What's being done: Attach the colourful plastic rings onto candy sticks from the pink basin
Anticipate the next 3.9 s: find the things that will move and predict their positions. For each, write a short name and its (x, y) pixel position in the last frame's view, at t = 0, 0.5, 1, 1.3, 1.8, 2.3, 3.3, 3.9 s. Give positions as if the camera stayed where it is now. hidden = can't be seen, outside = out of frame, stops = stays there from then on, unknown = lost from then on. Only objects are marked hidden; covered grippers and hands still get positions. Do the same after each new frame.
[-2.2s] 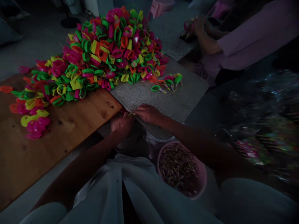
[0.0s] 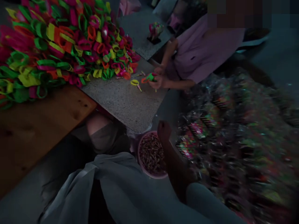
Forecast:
yellow angular plastic ring: hidden (60, 112) (72, 119) (96, 119) (101, 119) (106, 111) stops
candy stick: hidden hidden hidden (104, 124) (106, 120) (108, 115) (110, 108) hidden

